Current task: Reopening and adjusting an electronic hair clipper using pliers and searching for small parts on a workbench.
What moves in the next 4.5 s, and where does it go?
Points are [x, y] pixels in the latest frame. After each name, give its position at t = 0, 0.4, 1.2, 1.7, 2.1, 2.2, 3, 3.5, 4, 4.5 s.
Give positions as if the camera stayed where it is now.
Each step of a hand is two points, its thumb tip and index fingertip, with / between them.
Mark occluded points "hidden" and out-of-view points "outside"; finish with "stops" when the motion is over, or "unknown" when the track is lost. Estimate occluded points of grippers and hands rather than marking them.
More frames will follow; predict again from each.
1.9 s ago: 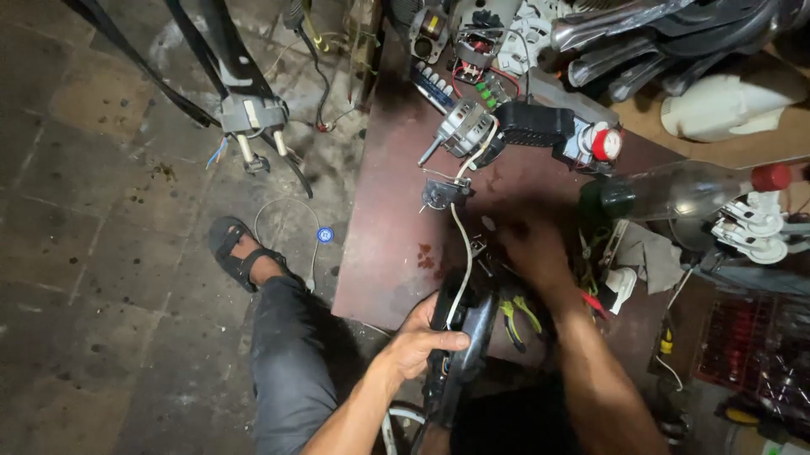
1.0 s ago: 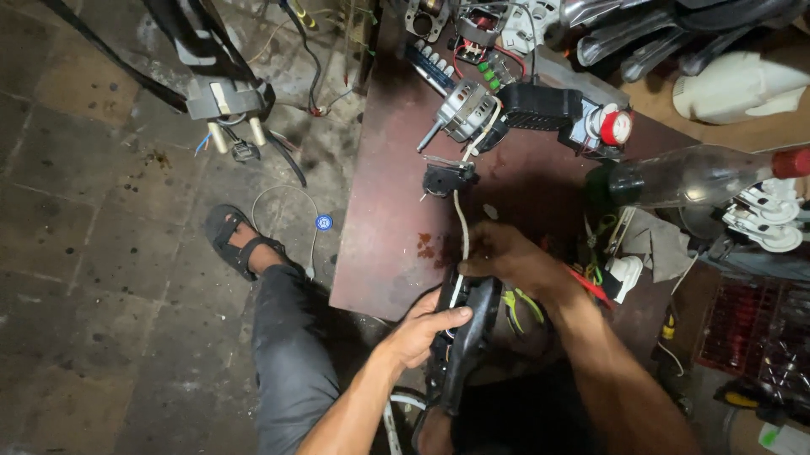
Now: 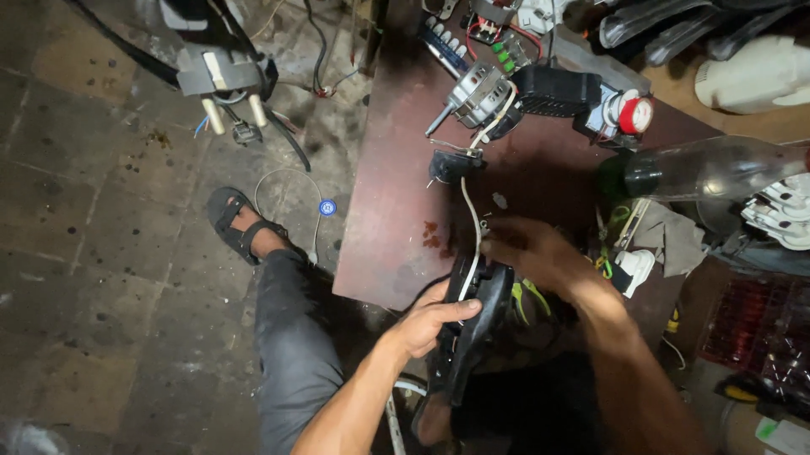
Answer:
black plastic housing half with switch and white cord: [454, 316] [457, 306] [462, 308] [460, 306] [459, 302] [460, 300] [468, 308] [470, 304] stops
black plastic housing cover: [483, 318] [482, 310] [499, 311] [505, 312] [507, 309] [508, 308] [505, 314] [506, 310] [504, 306] [500, 297]
left hand: [481, 305]/[478, 292] [482, 296]/[476, 282] [444, 271]/[462, 285] [487, 337]/[470, 272] [485, 329]/[465, 271] [487, 329]/[466, 269] [483, 342]/[458, 257] [477, 334]/[456, 258] [475, 336]/[460, 265] [476, 316]/[461, 255]
right hand: [483, 239]/[488, 224] [479, 298]/[515, 236] [493, 337]/[506, 287] [501, 338]/[509, 283] [506, 337]/[507, 283] [508, 337]/[505, 285] [501, 344]/[509, 290] [500, 345]/[517, 289] [498, 346]/[517, 291] [498, 329]/[514, 283]

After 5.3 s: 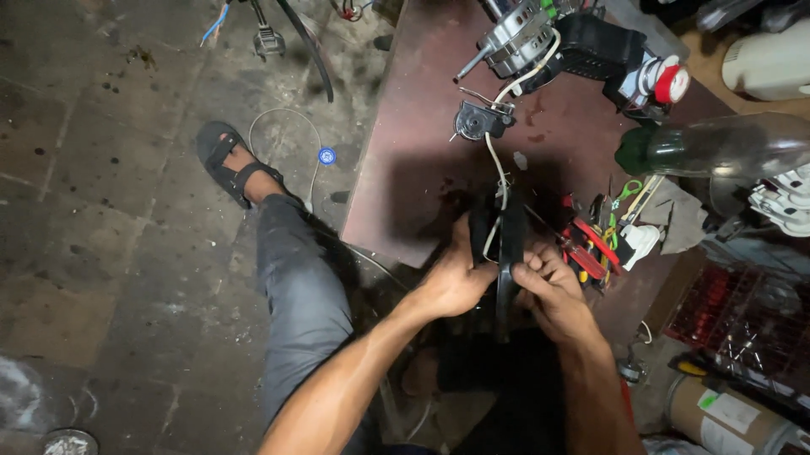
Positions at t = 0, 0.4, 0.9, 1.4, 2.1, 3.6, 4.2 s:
black plastic housing cover: [510, 255] [513, 244] [520, 257] [522, 257] [517, 256] [535, 260] [519, 258]
left hand: [504, 263]/[484, 209] [500, 254]/[477, 208] [499, 259]/[474, 207] [495, 262]/[472, 206] [492, 265]/[470, 208] [473, 260]/[467, 233] [475, 264]/[474, 230]
right hand: [516, 266]/[519, 251] [527, 309]/[552, 307] [451, 338]/[504, 297] [455, 329]/[506, 280] [451, 333]/[500, 274] [536, 315]/[533, 289] [539, 310]/[528, 285]

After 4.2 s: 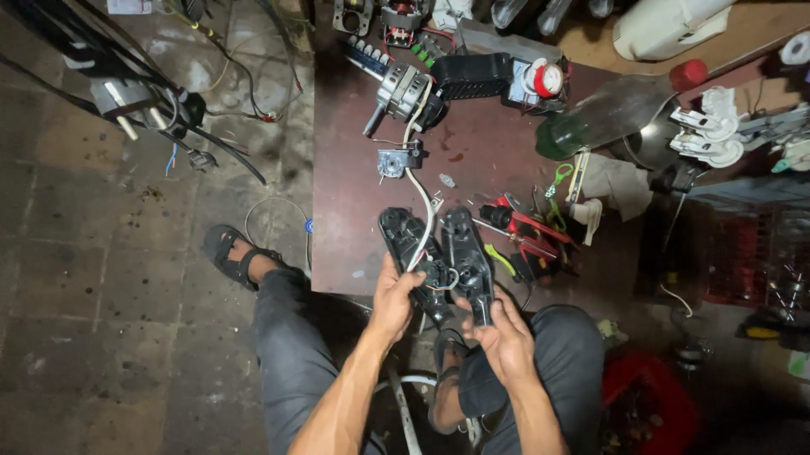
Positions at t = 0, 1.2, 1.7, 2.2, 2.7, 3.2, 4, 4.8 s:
black plastic housing half with switch and white cord: [415, 259] [425, 262] [422, 263] [416, 262] [414, 257] [423, 254] [402, 258] [396, 252]
black plastic housing cover: [467, 262] [467, 250] [465, 249] [465, 247] [459, 240] [460, 262] stops
red plastic basket of small parts: [645, 404] [645, 404] [645, 404] [645, 404] [645, 404] [645, 404] [645, 404] [642, 434]
left hand: [421, 277]/[415, 248] [433, 277]/[421, 249] [433, 276]/[419, 246] [422, 273]/[411, 243] [422, 271]/[411, 244] [422, 267]/[416, 259] [400, 266]/[400, 248] [392, 255]/[394, 251]
right hand: [495, 302]/[485, 284] [468, 276]/[473, 268] [467, 273]/[474, 273] [465, 274]/[470, 260] [430, 283]/[440, 273] [433, 285]/[445, 274] [573, 377]/[571, 363] outside

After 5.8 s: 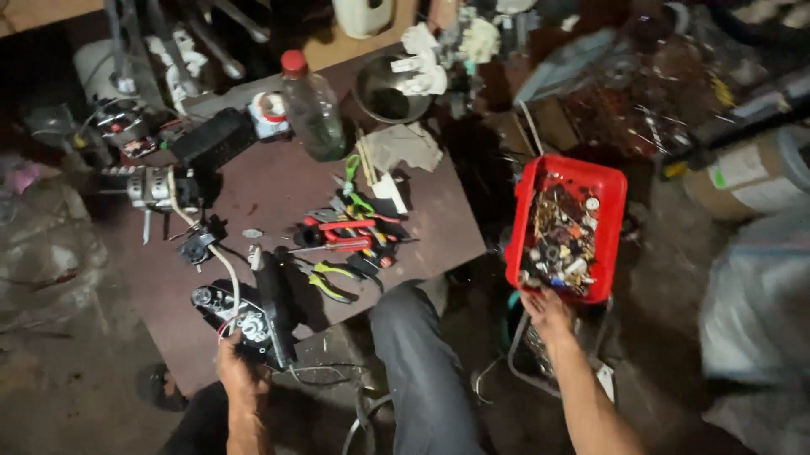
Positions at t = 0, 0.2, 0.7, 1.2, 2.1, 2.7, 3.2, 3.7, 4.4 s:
red plastic basket of small parts: [567, 230] [536, 193] [517, 188] [537, 182] stops
rectangular metal tray of screws: [557, 346] [557, 346] [557, 346] [557, 346] [567, 328] [559, 325] [563, 329] [534, 274] [442, 216]
left hand: [238, 331]/[240, 322] [251, 328]/[253, 318] [249, 323]/[242, 311] [249, 340]/[244, 331] [260, 331]/[261, 313] [253, 330]/[247, 316] [240, 333]/[236, 326] [242, 332]/[238, 319] [242, 329]/[236, 319]
right hand: [543, 287]/[541, 288] [521, 247]/[516, 238] [502, 239]/[509, 236] [541, 272]/[531, 275] [566, 358]/[565, 352] [564, 370]/[579, 366] [551, 376]/[550, 383] [543, 344]/[550, 341] [458, 280]/[464, 299]

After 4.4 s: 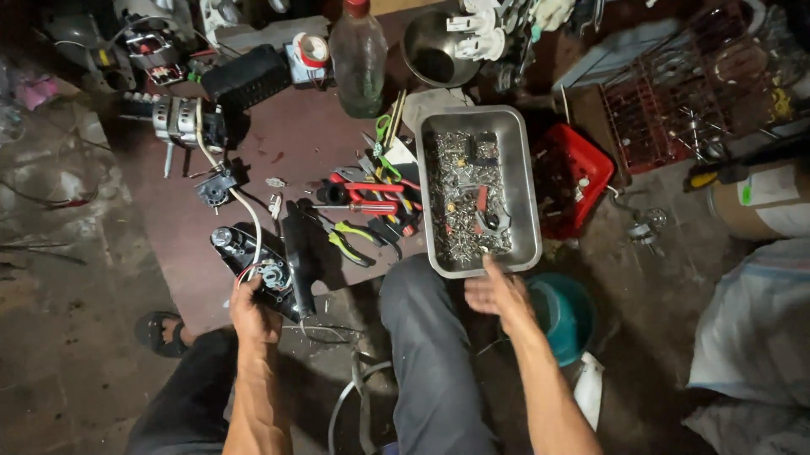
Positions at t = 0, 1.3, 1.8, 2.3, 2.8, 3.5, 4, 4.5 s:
right hand: [485, 258]/[485, 279] [518, 245]/[509, 242] [510, 237]/[513, 229] [506, 242]/[509, 230] [513, 227]/[509, 224] [503, 225]/[507, 219] [510, 225]/[510, 215] [501, 229]/[506, 213]

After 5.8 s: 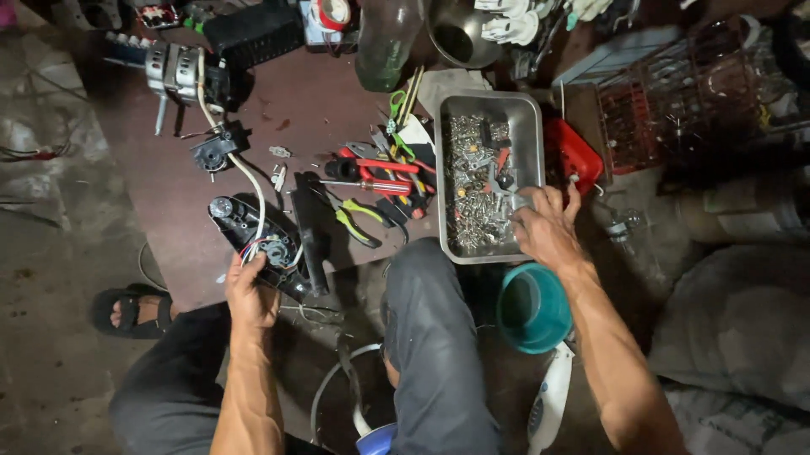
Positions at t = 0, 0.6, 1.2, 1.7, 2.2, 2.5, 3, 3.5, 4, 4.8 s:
right hand: [514, 226]/[516, 219] [287, 260]/[289, 254] [258, 250]/[268, 248] [258, 258]/[262, 251] [253, 257]/[259, 252] [254, 256]/[263, 252] [262, 255]/[266, 250] [258, 254]/[264, 251] [261, 251]/[266, 249] [264, 248]/[276, 246]

